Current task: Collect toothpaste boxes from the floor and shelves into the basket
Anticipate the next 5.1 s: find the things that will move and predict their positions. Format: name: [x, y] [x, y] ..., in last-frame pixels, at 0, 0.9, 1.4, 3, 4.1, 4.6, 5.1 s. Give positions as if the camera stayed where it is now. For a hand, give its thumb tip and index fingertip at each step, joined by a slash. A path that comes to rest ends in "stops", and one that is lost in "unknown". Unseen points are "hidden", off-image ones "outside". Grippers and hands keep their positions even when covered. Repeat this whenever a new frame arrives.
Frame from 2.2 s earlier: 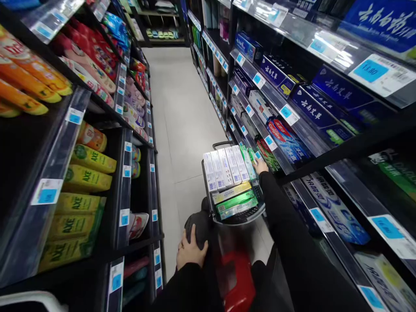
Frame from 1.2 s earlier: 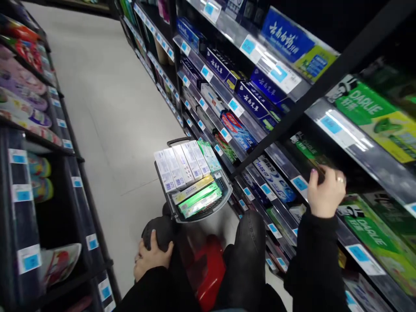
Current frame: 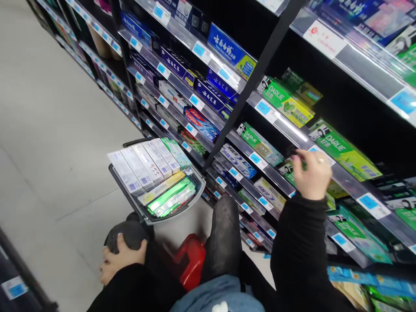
green and yellow Darlie toothpaste box: [287, 101] [287, 101] [281, 99] [232, 230] hidden [204, 234] [190, 158]
green and yellow Darlie toothpaste box: hidden hidden hidden [214, 227] [255, 275] [179, 246] [91, 299]
left hand: [143, 233]/[118, 236] [142, 234]/[116, 239] [136, 236]/[112, 238] [223, 276]/[211, 216] [269, 287]/[249, 251] [178, 234]/[180, 225] [88, 278]/[120, 266]
right hand: [296, 157]/[295, 153] [326, 183]/[329, 188] [290, 109]/[302, 102] [260, 259]/[223, 221] unknown

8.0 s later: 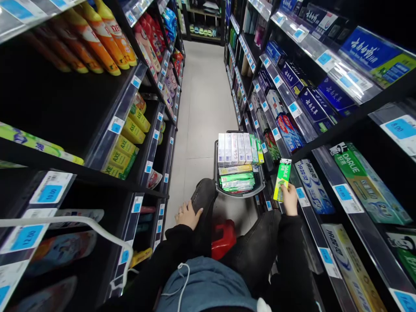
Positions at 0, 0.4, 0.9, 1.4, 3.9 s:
green and yellow Darlie toothpaste box: [282, 179] [264, 148] [261, 145] [259, 144] [265, 153]
left hand: [200, 208]/[190, 201] [210, 177]/[206, 175] [211, 177]/[206, 180] [210, 176]/[206, 179] [207, 181]/[200, 176]
right hand: [280, 182]/[282, 182] [263, 154]/[267, 154] [259, 152]/[265, 151] [257, 152]/[263, 151] outside

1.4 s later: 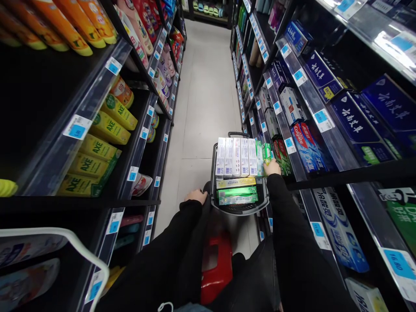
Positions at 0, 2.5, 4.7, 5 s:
green and yellow Darlie toothpaste box: [268, 155] [312, 245] stops
green and yellow Darlie toothpaste box: hidden hidden outside [229, 303]
left hand: [206, 192]/[202, 193] [202, 199]/[194, 190] outside [252, 283]/[238, 248]
right hand: [265, 164]/[271, 162] outside outside/[247, 292] [247, 311]/[252, 276]

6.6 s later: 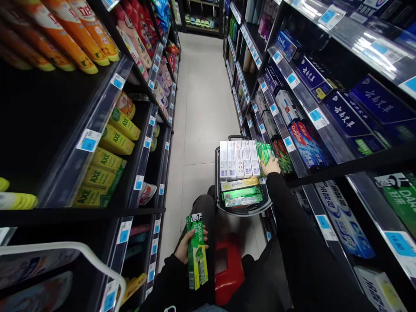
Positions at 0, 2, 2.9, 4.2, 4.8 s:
green and yellow Darlie toothpaste box: [266, 155] [268, 154] [268, 154] [267, 157] [272, 169]
green and yellow Darlie toothpaste box: [197, 250] outside [270, 159] [273, 158] [279, 165]
left hand: [198, 228]/[203, 223] outside/[267, 308] [203, 232]/[192, 217] stops
right hand: [262, 162]/[272, 155] outside/[290, 309] [257, 164]/[261, 155] [260, 163]/[270, 155] [272, 174]/[284, 167]

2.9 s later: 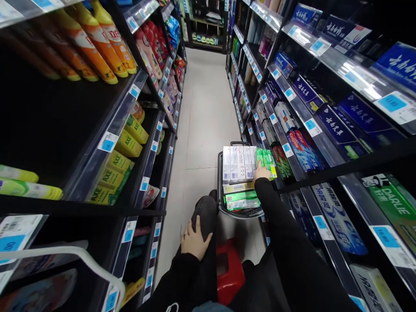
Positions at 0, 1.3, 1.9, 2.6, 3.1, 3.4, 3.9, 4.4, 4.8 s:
green and yellow Darlie toothpaste box: [265, 159] [267, 162] [272, 173] [265, 191] [264, 198] stops
green and yellow Darlie toothpaste box: [270, 163] [273, 163] [279, 169] [269, 191] [268, 198] stops
right hand: [258, 168]/[262, 160] [261, 167]/[270, 160] [272, 178]/[284, 171] [267, 199]/[270, 194] [265, 204]/[267, 197] [264, 199]/[267, 194] [265, 198]/[267, 196] [266, 200]/[266, 198] [265, 203]/[270, 199]

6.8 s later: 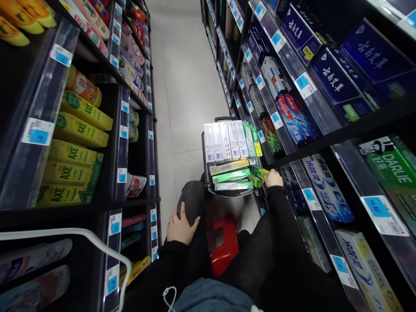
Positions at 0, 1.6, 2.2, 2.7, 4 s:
green and yellow Darlie toothpaste box: [256, 142] [256, 142] [256, 140] [260, 144] [254, 166]
right hand: [266, 175]/[270, 174] [258, 180]/[264, 175] [257, 152]/[261, 150] [263, 152]/[267, 147] [249, 176]/[250, 168]

